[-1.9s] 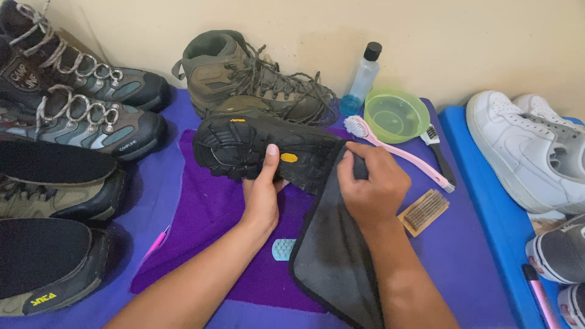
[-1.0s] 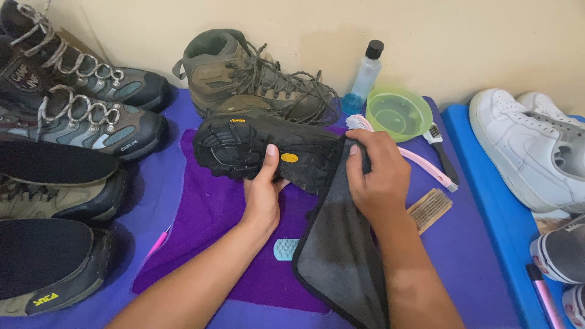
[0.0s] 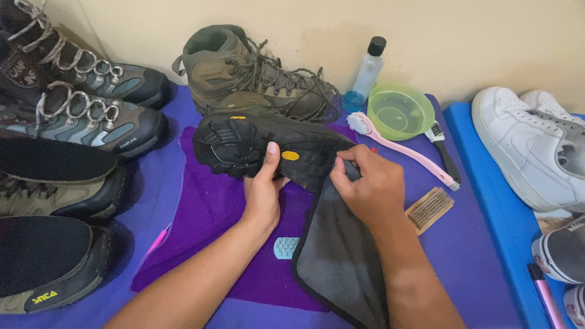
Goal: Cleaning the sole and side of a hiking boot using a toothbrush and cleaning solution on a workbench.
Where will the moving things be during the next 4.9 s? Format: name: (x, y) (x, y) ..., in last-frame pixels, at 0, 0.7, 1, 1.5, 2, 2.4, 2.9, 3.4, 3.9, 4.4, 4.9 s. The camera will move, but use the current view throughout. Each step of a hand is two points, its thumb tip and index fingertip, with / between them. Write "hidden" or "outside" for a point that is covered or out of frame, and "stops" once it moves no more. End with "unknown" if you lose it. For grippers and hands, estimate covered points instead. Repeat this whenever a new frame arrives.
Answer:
right hand: (343, 158)/(342, 159) (348, 155)/(345, 158) (350, 157)/(349, 160) (331, 168)/(331, 169) (324, 167)/(322, 165) (313, 173)/(315, 174) (345, 160)/(354, 163) (326, 168)/(328, 159) (323, 166)/(326, 163) (322, 163)/(327, 154) (322, 162)/(323, 157)

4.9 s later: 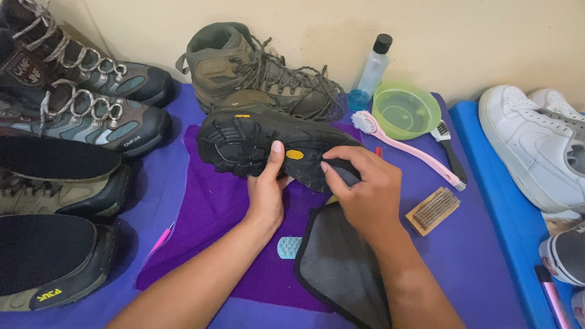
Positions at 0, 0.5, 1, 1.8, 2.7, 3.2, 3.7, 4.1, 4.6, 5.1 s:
left hand: (282, 140)/(277, 134) (281, 140)/(277, 134) (281, 140)/(276, 133) (282, 139)/(277, 133) (289, 150)/(277, 138) stops
right hand: (327, 161)/(327, 156) (323, 164)/(327, 167) (327, 164)/(336, 161) (323, 164)/(339, 161) (329, 162)/(337, 160) (329, 161)/(337, 162) (350, 160)/(354, 163) (330, 163)/(332, 167) stops

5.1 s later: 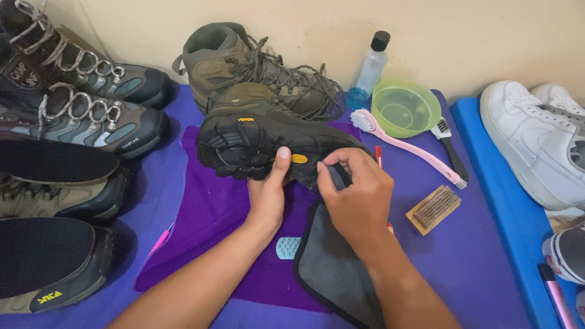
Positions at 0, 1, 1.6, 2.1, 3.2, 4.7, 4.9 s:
olive hiking boot with black sole: (273, 138) (275, 139) (273, 138) (273, 138) (276, 138) (330, 82) (343, 87)
gray microfiber cloth: (335, 254) (332, 258) (343, 257) (342, 256) outside (437, 270) (437, 270)
left hand: (287, 149)/(275, 137) (289, 150)/(275, 138) (288, 149)/(277, 137) (288, 147)/(278, 136) (285, 148)/(274, 131) (315, 184)/(291, 118) (324, 184)/(293, 114)
right hand: (323, 163)/(328, 165) (324, 161)/(326, 165) (366, 147)/(373, 153) (360, 154)/(357, 152) outside (327, 174)/(368, 135) (326, 174)/(360, 130)

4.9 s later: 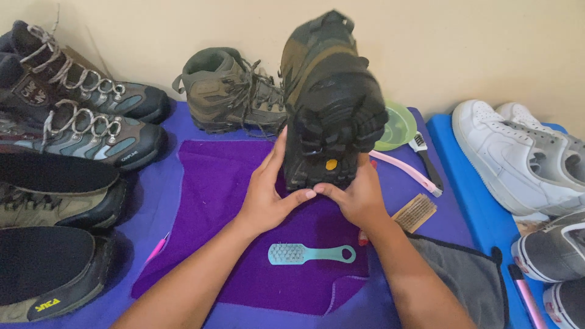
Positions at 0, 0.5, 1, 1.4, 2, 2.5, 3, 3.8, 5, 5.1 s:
olive hiking boot with black sole: (329, 105) (326, 99) (328, 101) (322, 102) (314, 99) (314, 98) (301, 107) (279, 110) (257, 140) (257, 142)
red toothbrush: (363, 236) (363, 236) (374, 203) (399, 166) (430, 131) (445, 118) (432, 136) (386, 153) (375, 151) (376, 151)
left hand: (313, 191)/(284, 128) (313, 181)/(284, 123) (315, 185)/(280, 126) (313, 182)/(284, 133) (311, 178)/(283, 134) (313, 180)/(282, 133) (320, 187)/(281, 133) (297, 176)/(286, 140) (291, 179)/(294, 183) (292, 180)/(294, 181)
right hand: (314, 182)/(345, 142) (371, 163)/(382, 169) (373, 185)/(377, 160) (421, 156)/(409, 144) (435, 141)/(440, 126) (449, 138)/(461, 119) (440, 130)/(453, 126) (389, 149)/(401, 128) (376, 150)/(376, 144) (374, 149)/(374, 145)

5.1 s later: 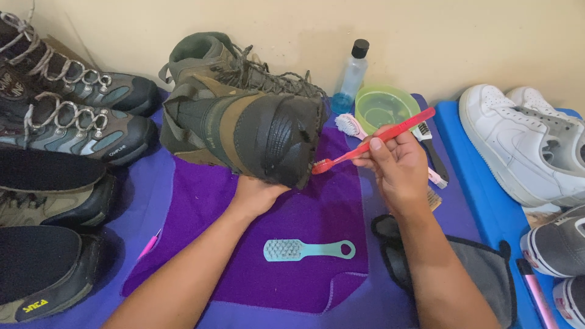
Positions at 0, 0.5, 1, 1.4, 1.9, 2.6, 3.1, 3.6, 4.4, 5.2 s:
red toothbrush: (375, 142) (373, 143) (371, 146) (371, 145) (372, 145) (365, 150) (375, 143) (360, 153) (361, 151) (369, 148)
right hand: (374, 140)/(375, 135) (369, 145)/(370, 140) (371, 146)/(371, 140) (370, 147)/(370, 142) (370, 145)/(369, 142) (365, 149)/(365, 145) (373, 144)/(372, 140) (359, 153)/(361, 147) stops

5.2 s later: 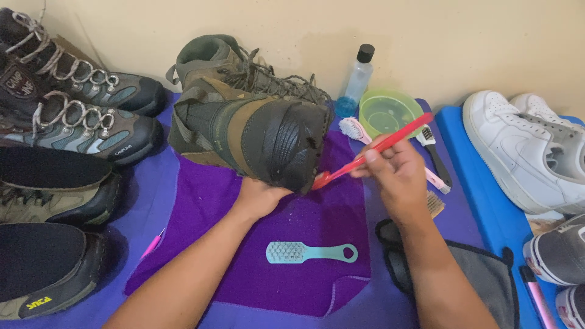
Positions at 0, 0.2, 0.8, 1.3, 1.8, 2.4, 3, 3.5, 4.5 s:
right hand: (367, 156)/(368, 151) (376, 152)/(376, 147) (378, 151)/(378, 146) (369, 155)/(372, 149) (367, 155)/(369, 150) (374, 149)/(373, 146) stops

